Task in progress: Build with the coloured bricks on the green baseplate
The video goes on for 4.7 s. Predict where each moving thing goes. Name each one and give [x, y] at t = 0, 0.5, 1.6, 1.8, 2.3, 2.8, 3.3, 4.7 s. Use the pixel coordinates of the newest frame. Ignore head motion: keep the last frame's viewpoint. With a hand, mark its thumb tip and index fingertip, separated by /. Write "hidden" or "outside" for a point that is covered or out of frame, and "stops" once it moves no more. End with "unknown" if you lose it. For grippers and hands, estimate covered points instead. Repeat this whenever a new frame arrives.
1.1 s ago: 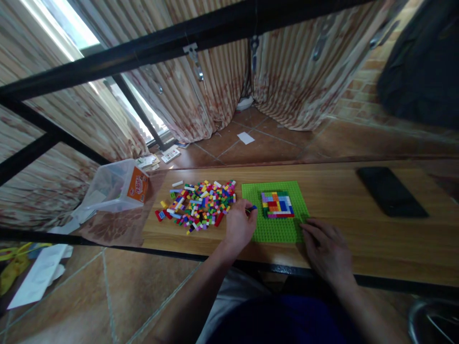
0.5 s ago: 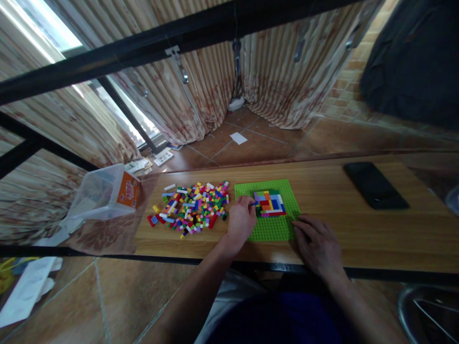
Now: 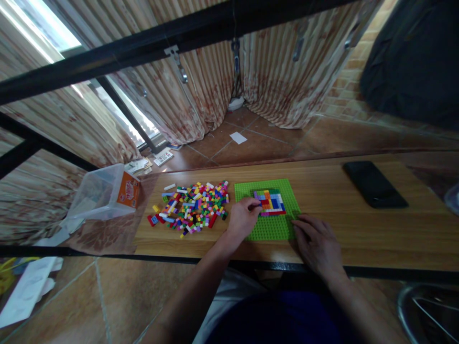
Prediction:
left hand: [259, 208]/[262, 206] [255, 202]/[259, 202] [255, 202]/[260, 202] [256, 204]/[259, 203] [256, 206]/[260, 206] [256, 206]/[262, 207] [220, 226]/[225, 224] [251, 216]/[255, 212]

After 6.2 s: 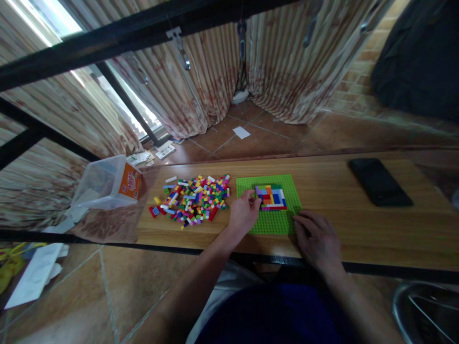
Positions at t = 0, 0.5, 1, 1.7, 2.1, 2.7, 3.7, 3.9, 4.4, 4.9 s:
left hand: [258, 200]/[256, 193] [262, 201]/[256, 193] [263, 201]/[257, 196] [219, 220]/[221, 215] [213, 215]/[215, 214] [211, 219]/[215, 212] [221, 212]/[226, 210] [223, 214]/[229, 208] [225, 210]/[228, 209] [220, 209]/[227, 201]

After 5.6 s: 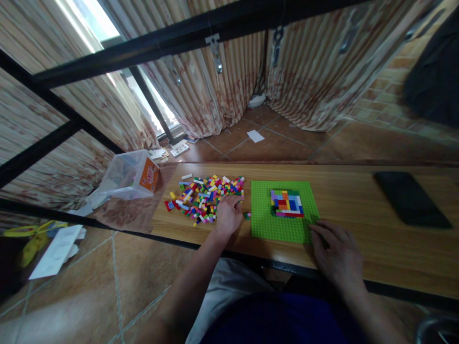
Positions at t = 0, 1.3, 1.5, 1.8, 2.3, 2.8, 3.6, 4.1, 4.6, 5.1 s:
tiny pale yellow brick: hidden hidden [237, 202] [237, 210] [235, 211] [226, 203] hidden hidden hidden hidden
left hand: [238, 204]/[246, 200] [235, 203]/[242, 195] [236, 204]/[240, 199] [239, 213]/[238, 210] [238, 213]/[238, 214] [224, 206]/[227, 203] [212, 200]/[219, 200] [228, 197]/[232, 194] [231, 200]/[233, 197] [233, 198]/[235, 200]

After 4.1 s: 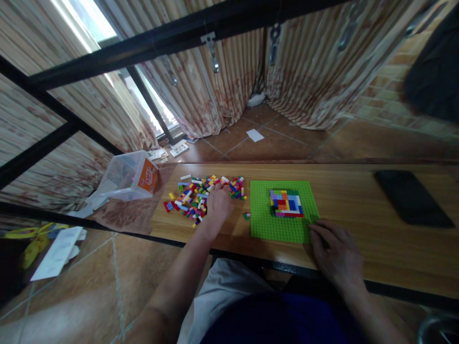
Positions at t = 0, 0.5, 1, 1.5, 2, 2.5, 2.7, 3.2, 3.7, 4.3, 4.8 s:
left hand: [227, 197]/[231, 195] [230, 201]/[232, 197] [232, 199]/[234, 201] [229, 200]/[236, 200] [233, 201]/[235, 201] [268, 214]/[271, 211] [272, 214]/[274, 210] [269, 215]/[275, 208] [272, 216]/[274, 210] [271, 216]/[273, 206] [274, 208]/[272, 203]

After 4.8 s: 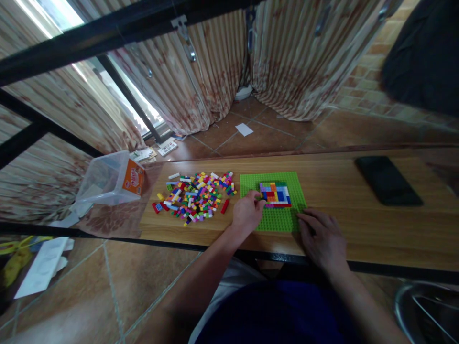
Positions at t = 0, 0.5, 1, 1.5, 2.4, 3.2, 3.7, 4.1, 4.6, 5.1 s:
left hand: [263, 201]/[261, 196] [263, 202]/[261, 199] [247, 197]/[252, 197] [202, 201]/[207, 196] [219, 198]/[221, 196] [215, 195]/[216, 192] [214, 194]/[219, 191] [216, 192]/[223, 191] [219, 191]/[224, 189] [252, 197]/[255, 193]

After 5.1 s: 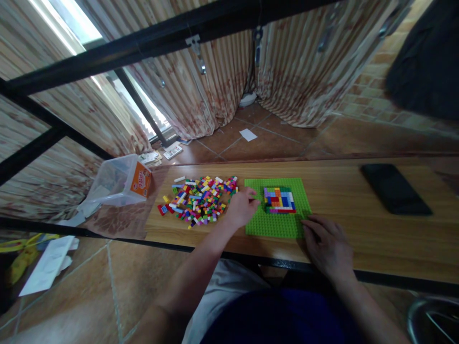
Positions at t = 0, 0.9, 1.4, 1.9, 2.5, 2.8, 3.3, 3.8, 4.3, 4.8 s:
left hand: [257, 202]/[259, 197] [262, 197]/[264, 201] [265, 198]/[267, 199] [248, 201]/[252, 203] [220, 197]/[226, 194] [224, 192]/[227, 187] [227, 197]/[229, 192] [226, 194]/[229, 187] [232, 196]/[233, 193] [225, 198]/[230, 194]

